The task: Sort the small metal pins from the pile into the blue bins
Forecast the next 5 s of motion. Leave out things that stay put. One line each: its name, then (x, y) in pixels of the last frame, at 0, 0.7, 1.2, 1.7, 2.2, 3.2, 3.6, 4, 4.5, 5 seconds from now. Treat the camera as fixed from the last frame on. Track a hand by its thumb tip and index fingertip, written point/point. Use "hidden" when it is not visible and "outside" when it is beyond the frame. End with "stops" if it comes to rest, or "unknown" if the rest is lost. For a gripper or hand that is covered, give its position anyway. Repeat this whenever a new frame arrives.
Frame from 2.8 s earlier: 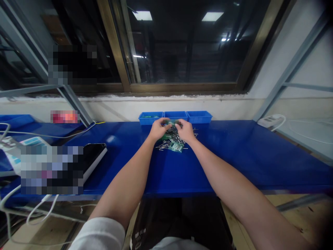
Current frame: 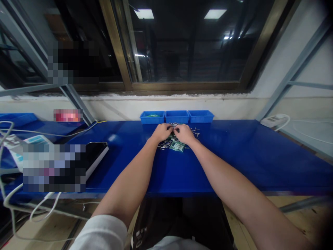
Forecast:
left hand: (172, 128)/(174, 129) (175, 126)/(175, 126) (175, 125)/(174, 124) (176, 127)/(175, 125) (167, 123)/(167, 123) (167, 124)/(165, 121) (174, 130)/(170, 126) (174, 131)/(171, 128) (174, 130)/(171, 127) (175, 129)/(176, 127)
right hand: (174, 130)/(173, 132) (175, 124)/(175, 124) (177, 122)/(178, 129) (176, 122)/(178, 130) (176, 122)/(176, 122) (189, 119)/(193, 110) (176, 129)/(178, 129) (175, 130)/(177, 131) (175, 129)/(175, 130) (177, 122)/(177, 124)

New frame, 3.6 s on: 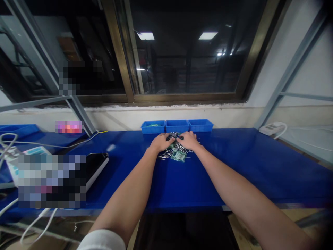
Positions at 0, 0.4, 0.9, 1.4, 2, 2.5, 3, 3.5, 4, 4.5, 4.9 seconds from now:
left hand: (175, 140)/(171, 135) (176, 140)/(172, 138) (175, 139)/(172, 136) (176, 138)/(177, 137) (176, 136)/(177, 140) (175, 135)/(174, 133) (173, 138)/(173, 136) (173, 139)/(172, 139) (173, 140)/(173, 139) (174, 140)/(173, 139) (173, 140)/(175, 141)
right hand: (177, 138)/(179, 138) (176, 139)/(178, 140) (176, 138)/(176, 140) (178, 132)/(178, 133) (177, 134)/(177, 132) (179, 132)/(177, 130) (179, 135)/(183, 125) (176, 138)/(178, 136) (174, 141)/(176, 142) stops

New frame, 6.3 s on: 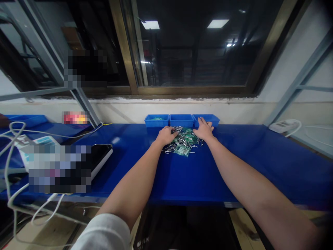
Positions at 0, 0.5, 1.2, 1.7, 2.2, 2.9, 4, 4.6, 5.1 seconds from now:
left hand: (177, 132)/(175, 130) (178, 134)/(175, 132) (181, 132)/(180, 129) (181, 131)/(181, 135) (181, 131)/(180, 133) (175, 131)/(173, 128) (183, 137)/(179, 129) (183, 138)/(180, 132) (181, 132)/(183, 131)
right hand: (194, 129)/(198, 118) (182, 137)/(184, 133) (183, 129)/(184, 130) (183, 128)/(184, 129) (184, 128)/(184, 128) (195, 128)/(199, 118) (182, 133)/(181, 134) (182, 134)/(181, 135) (181, 129)/(183, 127)

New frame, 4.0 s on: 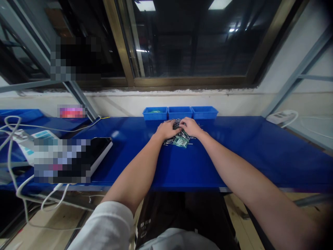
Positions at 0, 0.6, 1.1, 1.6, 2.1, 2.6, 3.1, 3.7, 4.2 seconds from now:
small metal pin: hidden hidden (180, 121) (183, 118) (191, 114) hidden hidden hidden hidden
left hand: (182, 129)/(177, 121) (181, 129)/(179, 124) (179, 124)/(181, 123) (177, 121)/(178, 121) (174, 120)/(173, 117) (178, 125)/(177, 124) (179, 128)/(180, 127) (178, 127)/(180, 126) (180, 125)/(181, 124)
right hand: (180, 126)/(179, 126) (181, 127)/(179, 128) (179, 121)/(182, 119) (183, 116)/(184, 120) (192, 115)/(192, 113) (191, 117)/(195, 110) (180, 128)/(180, 126) (180, 124)/(180, 125) (180, 117)/(184, 126)

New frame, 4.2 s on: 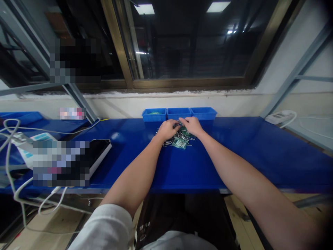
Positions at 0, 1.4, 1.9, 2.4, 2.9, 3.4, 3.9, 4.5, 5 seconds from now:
small metal pin: hidden hidden hidden hidden hidden (180, 125) (178, 120) (179, 120) (184, 116)
left hand: (179, 126)/(180, 125) (176, 124)/(174, 118) (178, 127)/(176, 124) (178, 128)/(177, 126) (178, 129)/(177, 126) (179, 128)/(178, 126) (177, 121)/(179, 121) (175, 121)/(176, 121) (176, 122)/(175, 118)
right hand: (179, 119)/(183, 127) (194, 119)/(198, 111) (186, 122)/(188, 117) (179, 128)/(180, 128) (179, 129)/(180, 127) (180, 127)/(180, 126) (178, 123)/(179, 121) (179, 119)/(182, 119) (186, 115)/(185, 117)

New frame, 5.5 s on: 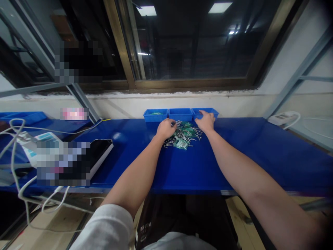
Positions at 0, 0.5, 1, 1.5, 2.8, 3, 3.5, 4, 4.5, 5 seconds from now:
left hand: (176, 125)/(176, 123) (177, 127)/(176, 124) (178, 128)/(178, 126) (177, 128)/(178, 128) (176, 122)/(178, 123) (177, 123)/(178, 123) (173, 121)/(173, 117) (175, 125)/(176, 123) (179, 128)/(178, 126) (177, 128)/(178, 127)
right hand: (197, 118)/(199, 111) (196, 121)/(198, 112) (179, 129)/(180, 129) (181, 129)/(179, 129) (180, 123)/(179, 124) (180, 123)/(180, 121) (184, 120)/(185, 111) (183, 122)/(188, 112) (181, 127)/(183, 125) (180, 127)/(181, 129)

